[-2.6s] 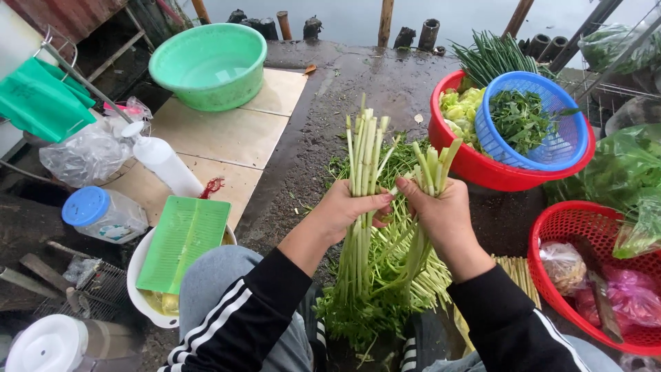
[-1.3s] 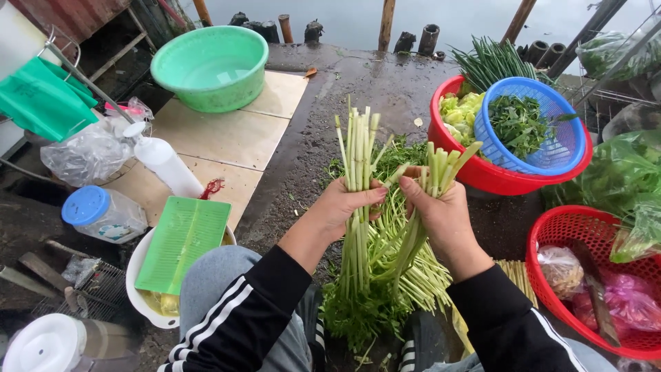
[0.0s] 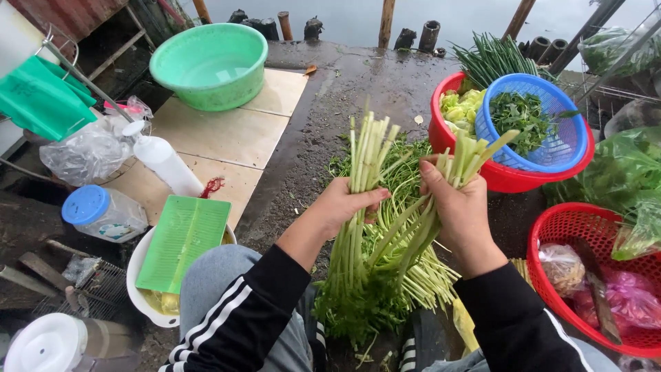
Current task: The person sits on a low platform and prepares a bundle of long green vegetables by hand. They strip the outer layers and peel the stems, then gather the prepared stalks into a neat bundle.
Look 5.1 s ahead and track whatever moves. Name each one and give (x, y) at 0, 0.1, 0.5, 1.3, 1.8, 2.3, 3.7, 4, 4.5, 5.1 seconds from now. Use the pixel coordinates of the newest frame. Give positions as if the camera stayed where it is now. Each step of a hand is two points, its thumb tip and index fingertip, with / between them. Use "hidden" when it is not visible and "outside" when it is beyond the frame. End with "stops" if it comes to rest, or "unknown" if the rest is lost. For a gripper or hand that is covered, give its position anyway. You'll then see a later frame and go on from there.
bunch of long green leafy stalks: (352, 232) (349, 236) (341, 222) (343, 220) (357, 229) (363, 238) (358, 233) (360, 232) (335, 225) (332, 218)
small bunch of long green leafy stalks: (429, 219) (430, 222) (439, 233) (426, 226) (420, 222) (428, 229) (425, 226) (422, 229) (434, 228) (427, 228)
left hand: (387, 193)/(382, 196) (389, 201)/(385, 201) (377, 180)/(371, 185) (366, 167)/(359, 171) (392, 186)/(393, 187) (400, 211)/(408, 203) (386, 192)/(386, 189) (390, 196)/(390, 193) (371, 192)/(363, 185) (365, 183)/(360, 177)
right hand: (418, 159)/(421, 174) (412, 163)/(416, 168) (401, 195)/(404, 190) (397, 196)/(397, 187) (416, 165)/(413, 172) (391, 178)/(398, 175) (407, 176)/(408, 153) (393, 186)/(401, 193) (415, 176)/(416, 168) (412, 182)/(411, 177)

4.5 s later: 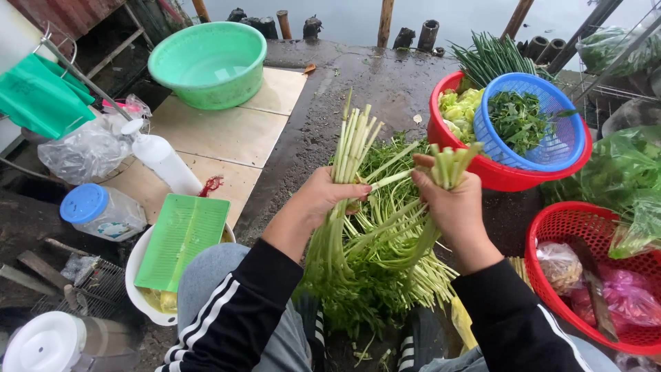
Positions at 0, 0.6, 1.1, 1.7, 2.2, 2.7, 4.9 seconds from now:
bunch of long green leafy stalks: (334, 222) (331, 215) (339, 218) (357, 230) (353, 223) (357, 229) (273, 167)
small bunch of long green leafy stalks: (432, 225) (425, 225) (430, 230) (417, 228) (420, 224) (418, 219) (405, 96)
left hand: (370, 190)/(361, 182) (364, 181)/(358, 175) (361, 175)/(362, 175) (382, 191)/(384, 190) (376, 178)/(374, 176) (393, 195)/(387, 192) (298, 138)/(302, 139)
right hand: (413, 173)/(414, 166) (410, 180)/(409, 175) (400, 193)/(400, 187) (390, 185)/(393, 192) (393, 182)/(397, 181) (411, 167)/(415, 166) (544, 94)/(528, 73)

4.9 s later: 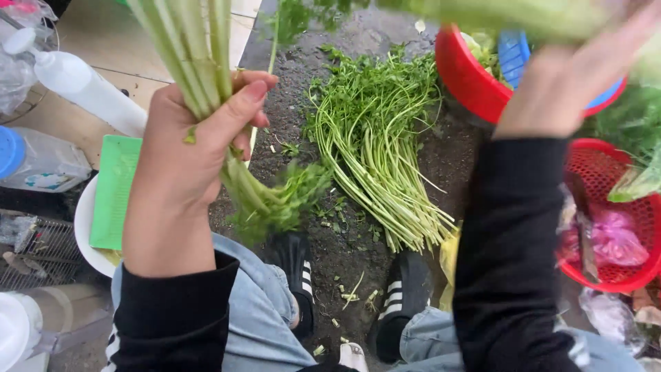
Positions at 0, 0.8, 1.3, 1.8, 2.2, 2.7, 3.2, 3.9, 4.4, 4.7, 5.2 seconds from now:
bunch of long green leafy stalks: (225, 139) (252, 174) (336, 232) (353, 223) (354, 222) (357, 230) (352, 220) (367, 226) (361, 227) (359, 222) (354, 211)
small bunch of long green leafy stalks: (485, 14) (371, 208) hidden hidden hidden hidden hidden hidden hidden hidden hidden
left hand: (263, 86)/(272, 86) (305, 151)/(326, 140) (378, 165)/(417, 177) (424, 187)/(420, 195) (420, 198)/(413, 209) (430, 231)/(409, 244) (418, 181)/(402, 184) (436, 206)/(418, 201) (419, 177)/(406, 181) (426, 185)/(408, 180) (422, 187)/(409, 175)
right hand: outside (455, 137)/(455, 136) (377, 184)/(356, 194) (472, 150)/(472, 137) (509, 144)/(547, 88) (476, 161)/(474, 157) (442, 203)/(439, 189) (397, 187)/(418, 177) (472, 145)/(474, 165) (422, 167)/(443, 132) (476, 140)/(469, 140)

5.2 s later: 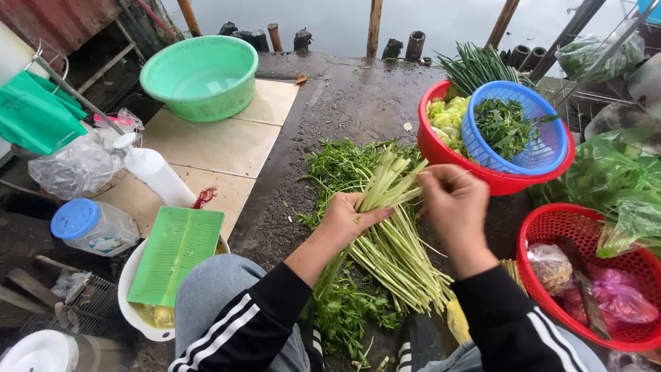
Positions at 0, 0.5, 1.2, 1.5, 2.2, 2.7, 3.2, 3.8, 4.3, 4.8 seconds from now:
bunch of long green leafy stalks: (349, 229) (355, 232) (350, 230) (353, 234) (356, 234) (356, 234) (331, 219) (375, 211) (381, 207) (358, 209)
left hand: (394, 210)/(387, 206) (390, 227)/(384, 219) (383, 228)/(379, 219) (388, 235)/(386, 228) (401, 229)/(385, 237) (398, 228)/(378, 239) (358, 176)/(357, 179) (323, 143)/(338, 153) (364, 184)/(357, 199) (384, 201)/(381, 204)
right hand: (422, 176)/(417, 176) (417, 195)/(412, 193) (436, 178)/(431, 173) (411, 217)/(411, 217) (425, 203)/(420, 190) (408, 204)/(421, 208) (442, 208)/(436, 209) (359, 228)/(360, 236) (366, 224)/(363, 238) (393, 214)/(393, 211)

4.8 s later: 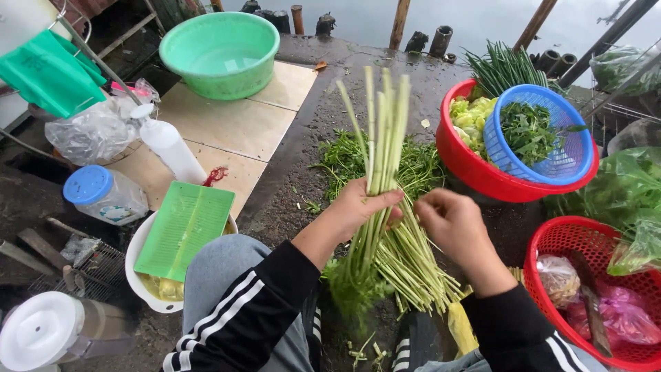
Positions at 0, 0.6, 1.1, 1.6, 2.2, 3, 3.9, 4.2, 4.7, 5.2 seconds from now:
bunch of long green leafy stalks: (376, 202) (363, 203) (329, 160) (398, 181) (396, 211) (396, 219) hidden hidden hidden hidden
thick bunch of long green leafy stalks: hidden hidden (508, 330) (508, 330) (508, 330) (508, 330) (506, 346) (500, 341) (499, 354) (481, 335)
yellow plastic bag: (463, 327) (463, 327) (463, 327) (463, 327) (463, 327) (560, 371) outside outside outside outside
left hand: (407, 195)/(402, 198) (388, 162)/(391, 182) (377, 109)/(365, 122) (422, 197)/(416, 194) (399, 240)/(412, 238) (460, 365)/(463, 349) (458, 360)/(450, 346) (456, 360)/(449, 347) (455, 361)/(448, 347) (493, 332)/(475, 311)
right hand: (412, 210)/(411, 206) (452, 180)/(452, 202) (527, 202)/(525, 220) (623, 348)/(614, 358) (419, 338)/(413, 329) (479, 328)/(512, 303) (508, 323)/(523, 322) (502, 316)/(530, 303) (473, 331)/(494, 316) (460, 335)/(469, 320)

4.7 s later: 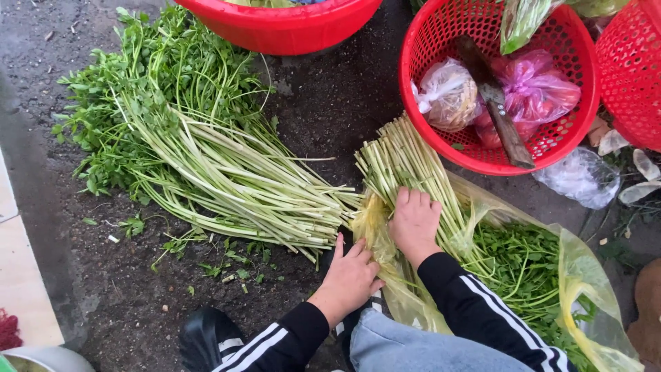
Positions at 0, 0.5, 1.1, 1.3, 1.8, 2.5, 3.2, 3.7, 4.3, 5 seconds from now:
thick bunch of long green leafy stalks: (423, 238) (392, 256) (384, 271) (382, 271) (383, 270) (393, 280) hidden hidden hidden hidden
left hand: (384, 284)/(373, 268) (401, 249)/(377, 221) (373, 230)/(369, 240) (367, 234)/(364, 244) (376, 225)/(366, 221) (376, 237)/(368, 237) unknown
right hand: (393, 220)/(404, 192) (376, 255)/(378, 229) (394, 227)/(392, 207) (410, 229)/(405, 219) (394, 223)/(398, 211) (423, 243)/(416, 237) (436, 250)/(426, 232) outside outside outside

